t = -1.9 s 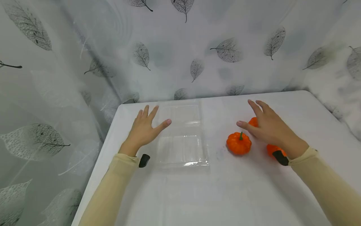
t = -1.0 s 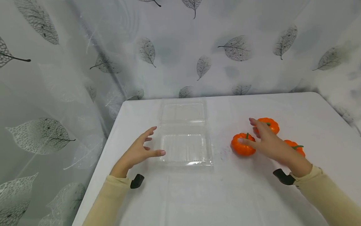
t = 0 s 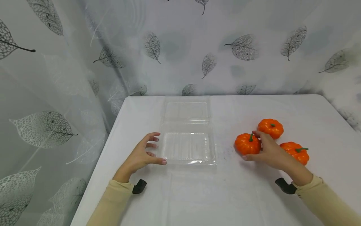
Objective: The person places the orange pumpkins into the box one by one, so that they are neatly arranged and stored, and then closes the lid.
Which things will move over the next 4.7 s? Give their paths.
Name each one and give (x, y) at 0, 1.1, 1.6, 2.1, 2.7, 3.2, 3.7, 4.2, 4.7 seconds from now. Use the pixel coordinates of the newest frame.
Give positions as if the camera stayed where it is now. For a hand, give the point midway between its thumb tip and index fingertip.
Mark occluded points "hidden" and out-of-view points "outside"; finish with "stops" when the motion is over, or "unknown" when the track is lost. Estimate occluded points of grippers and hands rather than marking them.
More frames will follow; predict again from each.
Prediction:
small orange pumpkin: (248, 144) (243, 145) (238, 145) (231, 145) (211, 132) (195, 127) (188, 131) (186, 140) (187, 140)
right hand: (250, 144) (245, 144) (244, 145) (240, 144) (218, 132) (200, 128) (193, 131) (191, 139) (194, 138)

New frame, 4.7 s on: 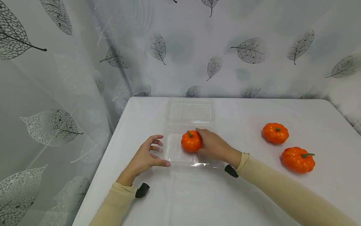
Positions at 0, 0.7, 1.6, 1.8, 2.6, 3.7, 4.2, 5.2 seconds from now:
right hand: (199, 140) (204, 137) (198, 142) (205, 140) (267, 137) (313, 151) (308, 158) (295, 159)

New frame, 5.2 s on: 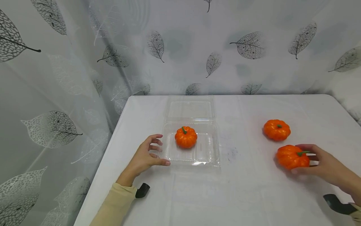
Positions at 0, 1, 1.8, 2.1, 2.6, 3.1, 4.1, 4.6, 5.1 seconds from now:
small orange pumpkin: (293, 158) (246, 151) (214, 137) (209, 134) (207, 135) (204, 137) stops
right hand: (297, 156) (251, 149) (219, 136) (214, 134) (211, 134) (208, 137) (206, 137) (210, 132) (240, 122)

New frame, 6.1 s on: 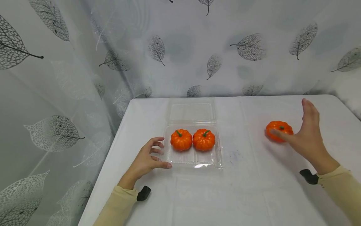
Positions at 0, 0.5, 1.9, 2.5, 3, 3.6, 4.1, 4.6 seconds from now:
small orange pumpkin: (279, 131) (279, 131) (279, 131) (278, 132) (268, 132) (247, 136) (225, 147) (206, 148)
right hand: (291, 116) (285, 124) (283, 131) (282, 132) (272, 132) (252, 135) (230, 145) (213, 146)

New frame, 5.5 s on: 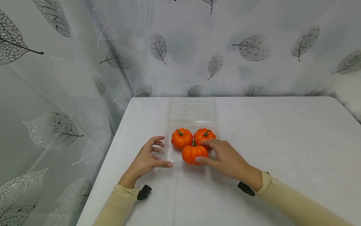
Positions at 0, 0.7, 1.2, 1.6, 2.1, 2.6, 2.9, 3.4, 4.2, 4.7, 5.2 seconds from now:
left hand: (170, 150) (169, 151) (170, 151) (170, 150) (164, 135) (154, 99) (146, 87) (145, 98) (154, 104) (155, 102) (151, 96)
right hand: (199, 152) (199, 152) (204, 150) (220, 146) (229, 140) (221, 114) (223, 90) (236, 88) (231, 104) (230, 101) (233, 94)

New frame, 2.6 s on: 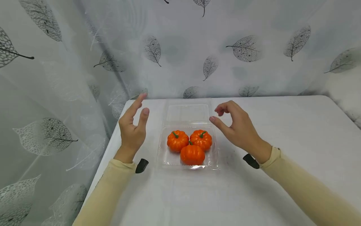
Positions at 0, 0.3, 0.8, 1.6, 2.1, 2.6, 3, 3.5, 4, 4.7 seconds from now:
clear plastic box with hinged lid: (188, 135) (188, 135) (188, 135) (188, 135) (188, 134) (187, 129) (186, 130) (186, 142) (186, 143) (187, 145)
left hand: (148, 102) (140, 89) (140, 101) (149, 107) (150, 104) (146, 98) (139, 96) (148, 118) (151, 136) (153, 148)
right hand: (216, 116) (217, 92) (230, 89) (226, 105) (225, 102) (227, 94) (226, 94) (224, 113) (223, 129) (221, 153)

